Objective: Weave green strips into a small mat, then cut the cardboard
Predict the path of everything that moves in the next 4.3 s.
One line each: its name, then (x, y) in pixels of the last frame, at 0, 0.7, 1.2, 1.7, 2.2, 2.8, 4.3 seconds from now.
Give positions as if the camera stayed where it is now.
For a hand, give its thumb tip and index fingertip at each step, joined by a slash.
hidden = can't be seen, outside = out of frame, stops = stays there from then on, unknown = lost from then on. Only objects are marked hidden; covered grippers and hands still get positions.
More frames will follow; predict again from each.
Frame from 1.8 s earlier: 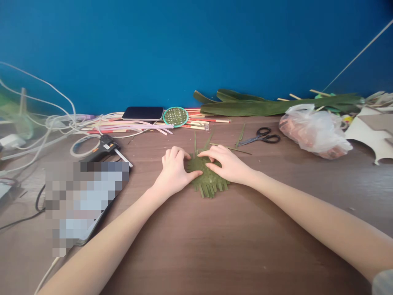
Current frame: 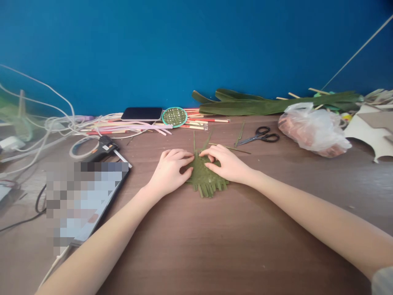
left hand: (191, 167)/(196, 161) (180, 158)/(189, 155) (189, 165)/(193, 162) (184, 167)/(192, 160) (189, 169)/(191, 158) (191, 175)/(192, 157) (192, 178)/(194, 158)
right hand: (207, 164)/(201, 159) (207, 164)/(201, 160) (207, 164)/(202, 159) (207, 164)/(201, 159) (207, 164)/(201, 160) (207, 164)/(202, 160) (201, 178)/(206, 175)

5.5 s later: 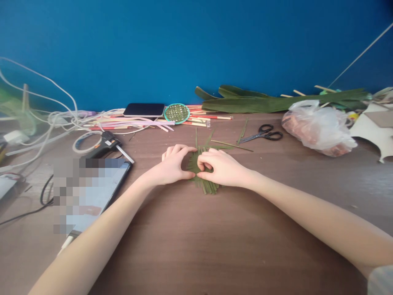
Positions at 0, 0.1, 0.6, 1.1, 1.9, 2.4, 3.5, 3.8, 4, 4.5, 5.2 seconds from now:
right hand: (200, 175)/(206, 172) (200, 175)/(206, 172) (200, 175)/(206, 172) (200, 174)/(206, 172) (207, 172)/(208, 173) (209, 177)/(209, 173) (207, 174)/(208, 173) (212, 172)/(209, 174) (209, 178)/(208, 173) (215, 176)/(209, 174) (213, 179)/(209, 175)

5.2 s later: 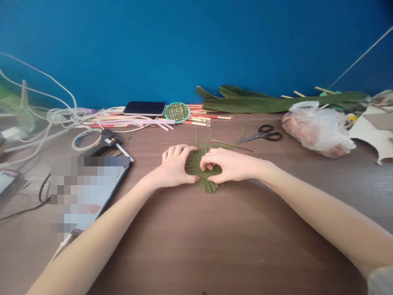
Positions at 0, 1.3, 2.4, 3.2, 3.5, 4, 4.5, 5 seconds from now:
woven green leaf mat: (207, 172) (209, 171) (214, 168) (214, 176) (213, 179) (213, 186) (210, 177) (210, 177)
left hand: (196, 178)/(197, 152) (196, 179)/(197, 152) (208, 179)/(212, 172) (201, 177)/(206, 164) (198, 181)/(209, 177) (208, 181)/(210, 181) (199, 165)/(203, 174) (201, 171)/(206, 176)
right hand: (212, 179)/(209, 174) (227, 172)/(209, 173) (232, 147)/(224, 149) (239, 139)/(232, 142) (243, 136)/(235, 138) (249, 131)/(243, 131) (252, 130)/(246, 129) (192, 143)/(198, 140)

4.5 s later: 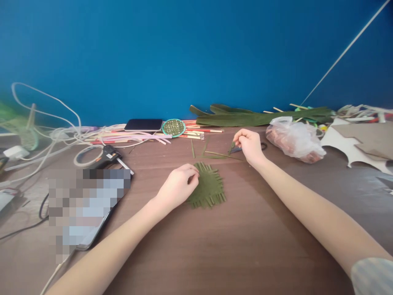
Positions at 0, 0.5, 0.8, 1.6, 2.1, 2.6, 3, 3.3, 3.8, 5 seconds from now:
thin green leaf strip: (193, 150) (191, 151) (190, 152) (198, 160) (198, 161) (198, 160) (198, 160) stops
left hand: (195, 175)/(199, 183) (197, 181)/(201, 185) (182, 166)/(187, 168) (192, 179)/(184, 169) (191, 180)/(186, 170) (191, 179)/(186, 170) (191, 179)/(186, 170) (191, 180)/(186, 170) (191, 180)/(184, 171) (192, 177)/(188, 173)
right hand: (240, 142)/(234, 141) (189, 155)/(193, 153) (196, 156)/(198, 156) (209, 160)/(211, 160) (209, 161)/(210, 161) (209, 159)/(210, 160) (209, 158)/(210, 159) (209, 158)/(210, 159) (210, 159)/(211, 159) (212, 152)/(212, 153)

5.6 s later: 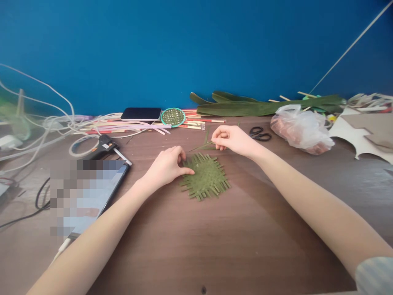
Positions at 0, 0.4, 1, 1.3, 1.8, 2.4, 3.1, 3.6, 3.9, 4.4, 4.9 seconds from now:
thin green leaf strip: (200, 147) (200, 147) (199, 148) (199, 148) (198, 152) (197, 155) (196, 157) (196, 157) (197, 157) (197, 155) (196, 154)
left hand: (193, 173)/(182, 162) (191, 172)/(182, 163) (190, 171)/(182, 163) (189, 170)/(184, 163) (190, 169)/(185, 163) (189, 168)/(186, 161) (189, 169)/(184, 161) (190, 169)/(185, 162) (190, 169)/(188, 162) (190, 167)/(188, 163) (183, 161)/(189, 164)
right hand: (213, 141)/(214, 142) (213, 141)/(214, 142) (211, 142)/(212, 143) (212, 142)/(212, 143) (209, 147)/(211, 148) (208, 153)/(208, 154) (207, 157)/(210, 158) (207, 157)/(210, 160) (207, 157)/(210, 159) (204, 152)/(208, 155) (202, 147)/(200, 152)

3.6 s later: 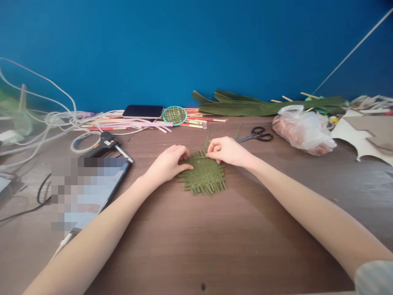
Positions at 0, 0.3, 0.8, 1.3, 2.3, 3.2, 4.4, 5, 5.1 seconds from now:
left hand: (191, 168)/(186, 161) (191, 167)/(189, 160) (191, 165)/(189, 161) (184, 159)/(190, 162) (184, 159)/(192, 156) (187, 162)/(191, 157) stops
right hand: (209, 156)/(211, 158) (209, 156)/(211, 158) (206, 151)/(210, 154) (204, 146)/(202, 150) (199, 148)/(189, 147) (196, 162)/(194, 159) stops

